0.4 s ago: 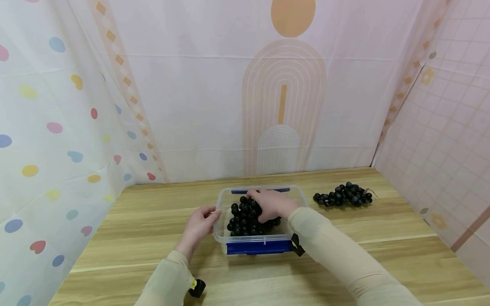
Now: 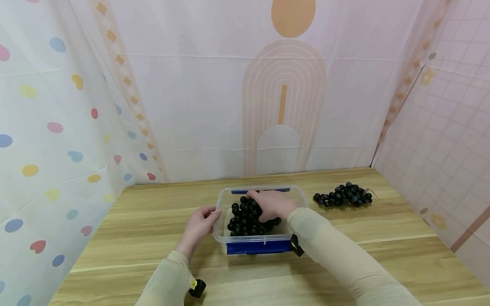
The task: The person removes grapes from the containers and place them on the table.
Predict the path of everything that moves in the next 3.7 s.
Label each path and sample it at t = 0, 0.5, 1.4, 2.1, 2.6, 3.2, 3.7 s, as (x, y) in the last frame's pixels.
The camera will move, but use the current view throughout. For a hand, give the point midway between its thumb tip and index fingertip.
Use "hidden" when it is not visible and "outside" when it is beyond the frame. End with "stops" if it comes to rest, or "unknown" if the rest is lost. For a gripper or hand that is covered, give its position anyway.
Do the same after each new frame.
bunch of black grapes: (250, 217) (253, 213) (253, 208) (253, 206) (256, 203) (260, 200) (263, 195)
right hand: (241, 208) (246, 203) (247, 198) (248, 194) (250, 189) (253, 185) (257, 181)

